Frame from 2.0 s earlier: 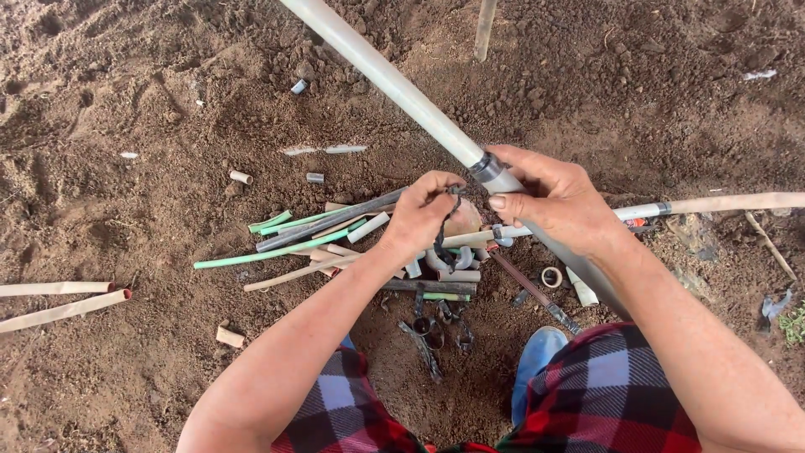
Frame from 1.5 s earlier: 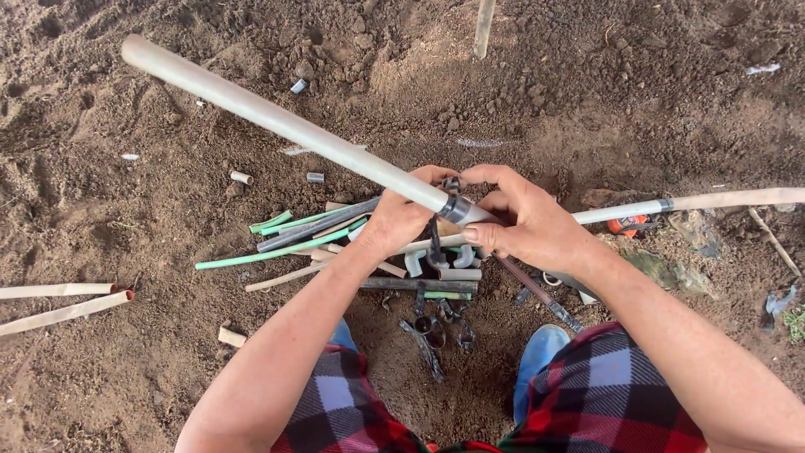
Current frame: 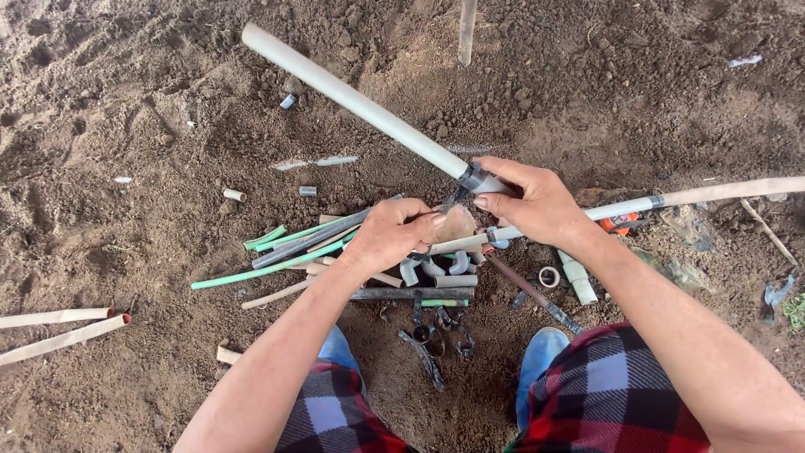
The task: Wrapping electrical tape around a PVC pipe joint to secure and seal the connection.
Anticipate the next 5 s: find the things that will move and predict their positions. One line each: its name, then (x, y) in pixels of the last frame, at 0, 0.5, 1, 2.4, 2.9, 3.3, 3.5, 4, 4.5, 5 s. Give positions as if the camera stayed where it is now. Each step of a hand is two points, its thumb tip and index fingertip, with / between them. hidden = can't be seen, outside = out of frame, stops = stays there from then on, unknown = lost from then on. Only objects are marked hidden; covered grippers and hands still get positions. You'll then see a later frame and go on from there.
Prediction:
long white and gray joined PVC pipe: (488, 186) (470, 201) (457, 218) (442, 250) (461, 215) (465, 204) (466, 208) (472, 203) (477, 195) (471, 200)
strip of black electrical tape: (454, 199) (447, 195) (437, 212) (420, 238) (436, 214) (444, 202) (445, 210) (448, 202) (448, 194) (447, 194)
left hand: (438, 220)/(439, 225) (435, 196)/(438, 213) (429, 192)/(436, 203) (423, 209)/(424, 204) (426, 262)/(414, 264) (456, 218)/(440, 178) (447, 217)/(445, 208) (447, 221)/(450, 216) (434, 212)/(435, 206) (431, 208)/(436, 207)
right hand: (478, 201)/(481, 160) (469, 216)/(453, 181) (458, 229)/(434, 201) (449, 258)/(424, 234) (455, 234)/(437, 203) (459, 220)/(452, 185) (459, 224)/(450, 189) (467, 217)/(460, 184) (472, 210)/(465, 177) (462, 220)/(463, 178)

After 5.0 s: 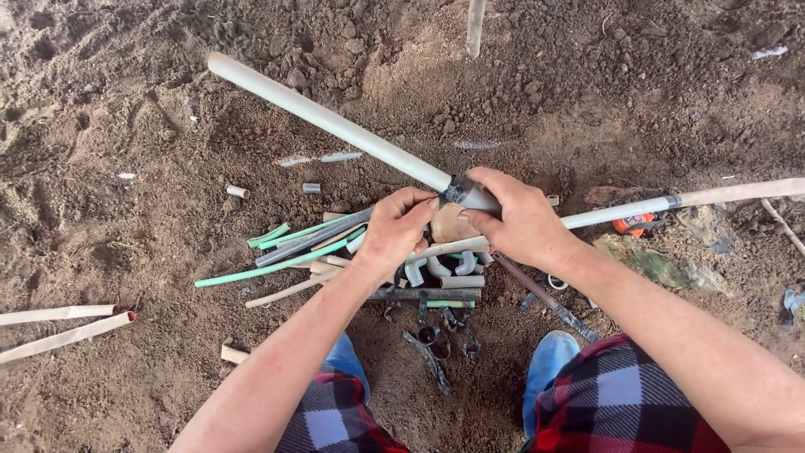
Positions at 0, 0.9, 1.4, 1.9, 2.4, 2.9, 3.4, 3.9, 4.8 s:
long white and gray joined PVC pipe: (477, 199) (466, 202) (477, 211) (479, 210) (475, 212) (476, 212) (475, 212) (472, 216) (462, 210)
left hand: (435, 207)/(441, 205) (439, 188)/(421, 213) (446, 193)/(443, 203) (449, 193)/(441, 209) (445, 193)/(443, 195) (434, 195)/(442, 203) (439, 201)/(440, 221) (438, 202)/(439, 222) (436, 194)/(427, 218)
right hand: (468, 219)/(469, 176) (464, 216)/(452, 176) (470, 234)/(474, 202) (471, 233)/(478, 206) (463, 236)/(466, 219) (461, 239)/(471, 208) (463, 240)/(472, 209) (463, 240)/(467, 211) (467, 229)/(454, 189)

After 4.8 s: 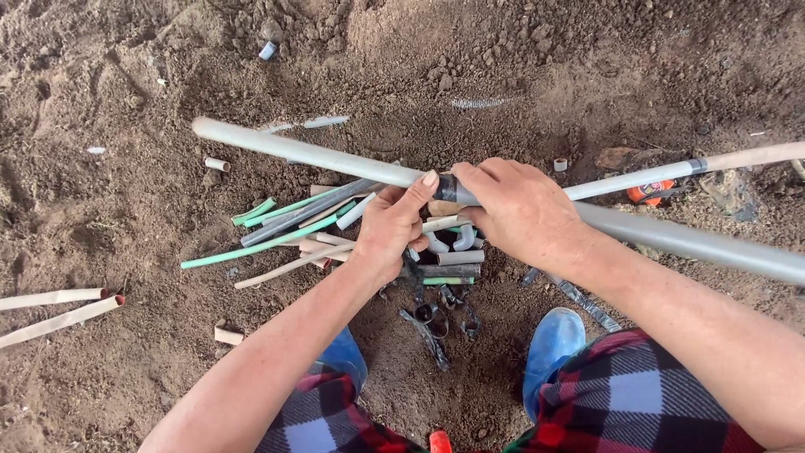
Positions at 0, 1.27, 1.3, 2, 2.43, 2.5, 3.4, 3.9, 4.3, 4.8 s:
long white and gray joined PVC pipe: (464, 193) (503, 173) (503, 174) (523, 171) (484, 227) (474, 238) (433, 292) (457, 243) (501, 200) (507, 187)
strip of black electrical tape: (445, 187) (455, 180) (455, 180) (501, 208) (459, 260) (445, 260) (408, 256) (429, 249) (475, 203) (472, 202)
left hand: (435, 175)/(425, 201) (449, 205)/(446, 209) (449, 206)/(446, 209) (495, 270)/(471, 282) (460, 217)/(454, 237) (448, 204)/(446, 222) (394, 163)/(377, 173) (415, 204)/(406, 208) (458, 234)/(440, 178) (461, 226)/(459, 216)
right hand: (469, 213)/(455, 169) (493, 189)/(496, 188) (493, 188)/(498, 186) (510, 195)/(524, 172) (487, 244)/(482, 219) (479, 253)/(469, 228) (452, 286)/(403, 259) (459, 257)/(432, 219) (499, 228)/(488, 180) (507, 213)/(496, 179)

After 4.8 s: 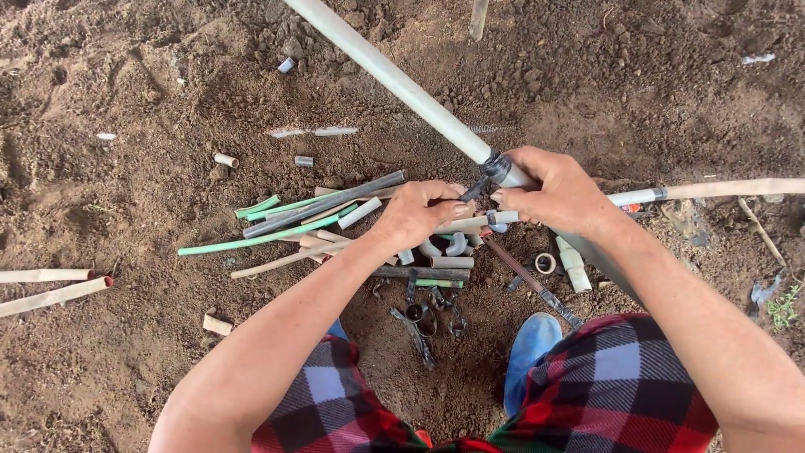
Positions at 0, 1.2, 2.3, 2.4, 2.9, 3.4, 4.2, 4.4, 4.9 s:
long white and gray joined PVC pipe: (508, 175) (490, 199) (485, 200) (483, 202) (475, 195) (490, 185) (506, 183) (506, 184) (534, 156)
strip of black electrical tape: (475, 189) (469, 196) (467, 210) (467, 213) (461, 215) (472, 203) (470, 191) (468, 191) (491, 174)
left hand: (465, 209)/(462, 202) (471, 215)/(465, 208) (458, 230)/(458, 221) (460, 235)/(460, 227) (458, 211)/(451, 189) (468, 207)/(464, 199) (455, 196)/(451, 192) (454, 197)/(451, 193) (435, 182)/(437, 181)
right hand: (507, 197)/(498, 168) (486, 220)/(476, 191) (487, 221)/(482, 203) (486, 219)/(479, 199) (474, 204)/(473, 184) (484, 198)/(474, 188) (499, 197)/(494, 176) (497, 197)/(495, 173) (526, 172)/(523, 147)

